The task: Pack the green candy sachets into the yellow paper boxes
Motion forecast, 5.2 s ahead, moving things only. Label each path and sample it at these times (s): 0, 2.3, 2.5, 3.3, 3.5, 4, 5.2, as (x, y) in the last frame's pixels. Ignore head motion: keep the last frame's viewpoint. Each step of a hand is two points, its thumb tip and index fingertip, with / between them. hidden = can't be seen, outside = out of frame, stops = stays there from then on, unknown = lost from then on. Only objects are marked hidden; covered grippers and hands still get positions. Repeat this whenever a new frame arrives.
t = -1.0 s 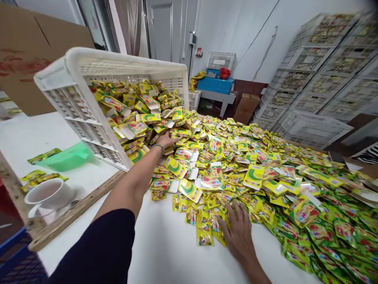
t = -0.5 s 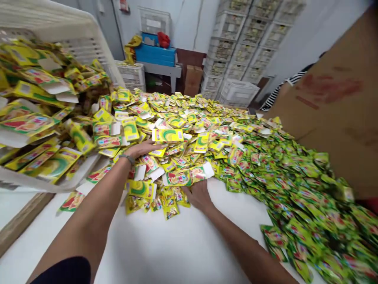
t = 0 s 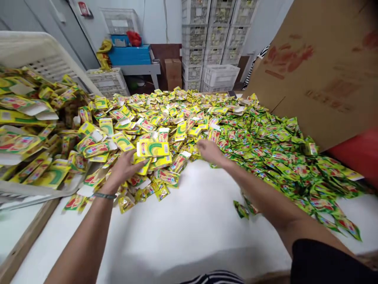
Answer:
yellow paper box: hidden (206, 188) (206, 188) (206, 188) (206, 201) (207, 200) (212, 198)
green candy sachet: hidden (222, 185) (228, 184) (229, 186) (229, 187) (222, 199) (221, 192)
right hand: (200, 148)/(196, 147) (223, 184)/(221, 179) (228, 178)/(224, 174) unknown

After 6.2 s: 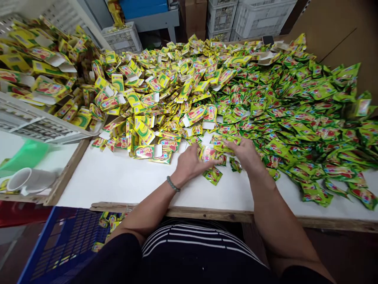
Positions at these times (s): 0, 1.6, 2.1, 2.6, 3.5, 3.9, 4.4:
yellow paper box: (208, 155) (196, 154) (202, 158) (199, 158) (196, 158) (194, 149) (193, 156)
green candy sachet: (227, 143) (224, 137) (219, 140) (213, 144) (207, 147) hidden hidden
left hand: (216, 162)/(201, 150) (200, 152)/(199, 147) (208, 160)/(208, 153) (208, 158)/(205, 153) (203, 155)/(203, 148) (193, 144)/(188, 134) (199, 150)/(192, 140)

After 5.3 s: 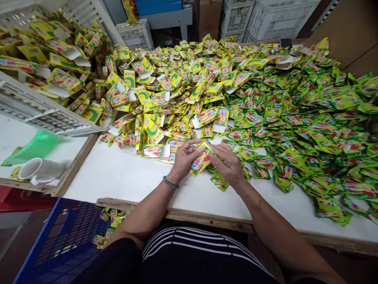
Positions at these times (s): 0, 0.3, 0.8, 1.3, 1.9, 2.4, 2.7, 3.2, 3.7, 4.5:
yellow paper box: (201, 159) (202, 161) (190, 192) stops
yellow paper box: hidden hidden hidden hidden hidden (200, 148) (201, 149) (204, 159) stops
green candy sachet: hidden hidden (213, 160) (212, 151) (219, 149) (218, 150) (213, 152) (225, 148) (218, 150) hidden
left hand: (206, 150)/(202, 142) (206, 153)/(201, 144) (199, 164)/(197, 155) (206, 151)/(198, 149) (194, 146)/(191, 134) (193, 146)/(201, 147) (202, 144)/(198, 139) (211, 157)/(207, 152) (212, 155)/(207, 149) (209, 153)/(205, 147)
right hand: (209, 157)/(204, 145) (211, 157)/(203, 146) (208, 163)/(214, 158) (213, 151)/(218, 148) (214, 151)/(214, 147) (216, 150)/(213, 147) (209, 153)/(207, 149) (220, 148)/(219, 145) (215, 148)/(216, 149) (210, 153)/(207, 148)

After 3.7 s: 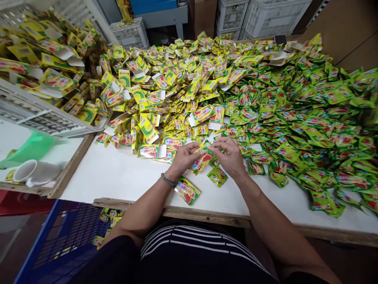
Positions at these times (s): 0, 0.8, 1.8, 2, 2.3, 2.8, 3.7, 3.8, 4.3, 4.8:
yellow paper box: (201, 159) (198, 159) (198, 160) (198, 161) (198, 161) (197, 159) (178, 195) stops
yellow paper box: (151, 151) (151, 151) (151, 151) (151, 151) (151, 151) (151, 151) (151, 151) (160, 152) (192, 157) (185, 156)
green candy sachet: hidden hidden hidden hidden hidden hidden hidden (210, 145) (206, 143) (198, 144)
left hand: (207, 153)/(203, 147) (204, 151)/(201, 145) (201, 149)/(201, 144) (202, 151)/(202, 145) (203, 151)/(202, 145) (201, 148)/(199, 140) (177, 154)/(177, 142) (180, 153)/(177, 142) (201, 150)/(197, 146) (198, 151)/(193, 147)
right hand: (211, 145)/(211, 147) (206, 151)/(202, 146) (209, 152)/(206, 149) (208, 153)/(206, 150) (208, 154)/(206, 152) (206, 153)/(200, 146) (208, 154)/(203, 150) (213, 149)/(209, 144) (207, 145)/(210, 146) (198, 147)/(205, 151)

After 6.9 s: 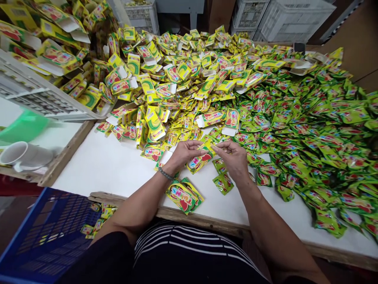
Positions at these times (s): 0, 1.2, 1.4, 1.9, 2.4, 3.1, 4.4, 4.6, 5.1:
yellow paper box: (200, 159) (204, 156) (202, 157) (202, 158) (199, 157) (193, 175) (181, 208) stops
yellow paper box: (153, 153) (153, 153) (153, 153) (153, 153) (153, 153) (153, 153) (194, 150) (198, 156) (192, 141)
green candy sachet: hidden hidden hidden hidden hidden (225, 167) (219, 161) (219, 155) (225, 145)
left hand: (208, 153)/(204, 146) (209, 153)/(208, 143) (208, 151)/(202, 140) (208, 153)/(204, 142) (205, 149)/(201, 142) (209, 171)/(208, 158) (195, 156)/(193, 144) (196, 167)/(194, 146) (194, 139)/(196, 136)
right hand: (213, 147)/(214, 148) (211, 148)/(212, 144) (210, 149)/(209, 143) (211, 149)/(209, 147) (210, 151)/(203, 149) (229, 141)/(219, 136) (216, 164)/(218, 153) (218, 159)/(216, 148) (224, 152)/(221, 136)

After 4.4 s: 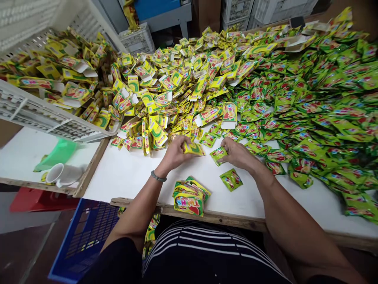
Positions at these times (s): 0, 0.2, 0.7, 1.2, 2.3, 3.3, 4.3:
yellow paper box: (193, 148) (199, 154) (189, 140) (197, 158) (174, 154) (189, 158) (192, 157)
green candy sachet: (219, 155) (219, 149) (220, 139) (211, 144) hidden hidden hidden
yellow candy sachet: hidden hidden hidden hidden (192, 134) (208, 142) (212, 142)
left hand: (195, 155)/(192, 143) (199, 165)/(194, 145) (189, 138)/(193, 135) (206, 155)/(204, 153) (185, 144)/(181, 140) (199, 151)/(198, 145) (204, 155)/(203, 149)
right hand: (219, 159)/(220, 148) (221, 154)/(217, 143) (224, 146)/(218, 132) (220, 145)/(215, 139) (197, 136)/(192, 132) (211, 141)/(211, 135) (205, 147)/(209, 142)

